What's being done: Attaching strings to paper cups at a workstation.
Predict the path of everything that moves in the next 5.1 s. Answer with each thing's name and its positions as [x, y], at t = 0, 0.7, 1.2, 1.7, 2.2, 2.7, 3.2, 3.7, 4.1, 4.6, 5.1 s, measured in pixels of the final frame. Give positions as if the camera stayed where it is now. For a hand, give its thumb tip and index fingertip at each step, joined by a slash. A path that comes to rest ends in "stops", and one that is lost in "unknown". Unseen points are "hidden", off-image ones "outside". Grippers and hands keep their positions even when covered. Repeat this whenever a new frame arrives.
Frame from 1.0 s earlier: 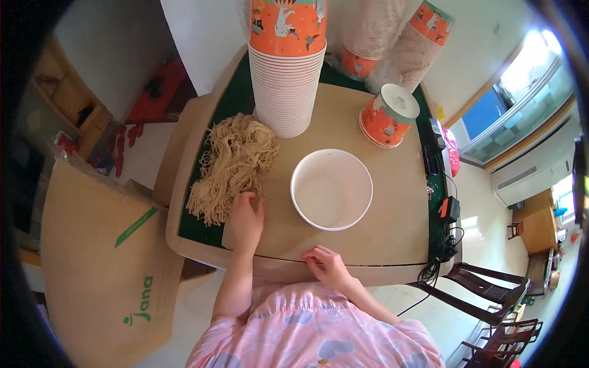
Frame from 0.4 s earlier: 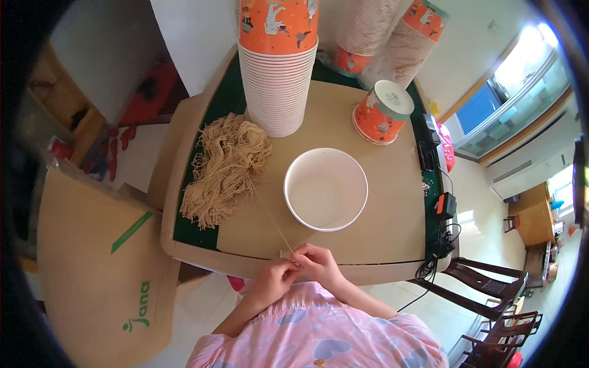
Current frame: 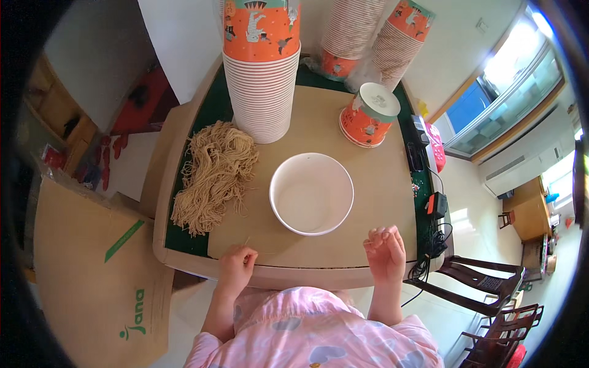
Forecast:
orange paper cup with white inside: [311, 194] [311, 194] [310, 175] [308, 169] [313, 171] [311, 178] [306, 180] stops
single tan string: [311, 255] [322, 268] [319, 254] [323, 254] [322, 255] [329, 256] [335, 256] [314, 248] [328, 210] [297, 243] [298, 242]
left hand: [254, 256]/[252, 256] [263, 260]/[261, 255] [313, 207]/[315, 201] [318, 203]/[324, 194] [321, 206]/[328, 198] [330, 214]/[331, 208] [330, 206]/[328, 206] [330, 206]/[329, 194] [325, 197]/[325, 178] [331, 204]/[330, 202] [332, 203]/[328, 202]
right hand: [392, 234]/[386, 239] [402, 227]/[401, 229] [327, 219]/[327, 217] [324, 209]/[324, 208] [326, 212]/[326, 210] [332, 213]/[331, 212] [339, 213]/[338, 208] [336, 209]/[341, 191] [336, 206]/[339, 188] [335, 200]/[341, 186] [341, 200]/[343, 191]

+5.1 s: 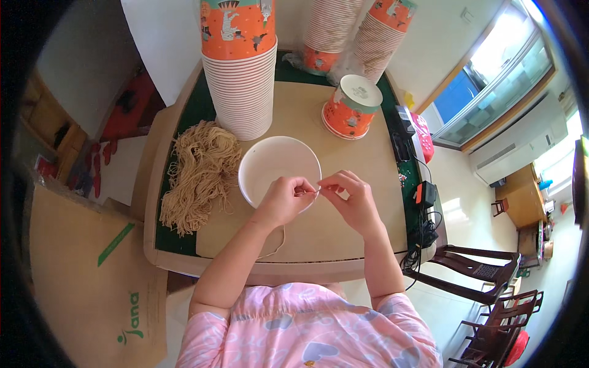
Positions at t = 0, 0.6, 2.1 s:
single tan string: [283, 236] [284, 231] [313, 218]
left hand: [314, 195]/[311, 195] [308, 189]/[295, 201] [310, 219]/[309, 217]
right hand: [323, 192]/[324, 182] [313, 199]/[317, 197] [315, 212]/[313, 212]

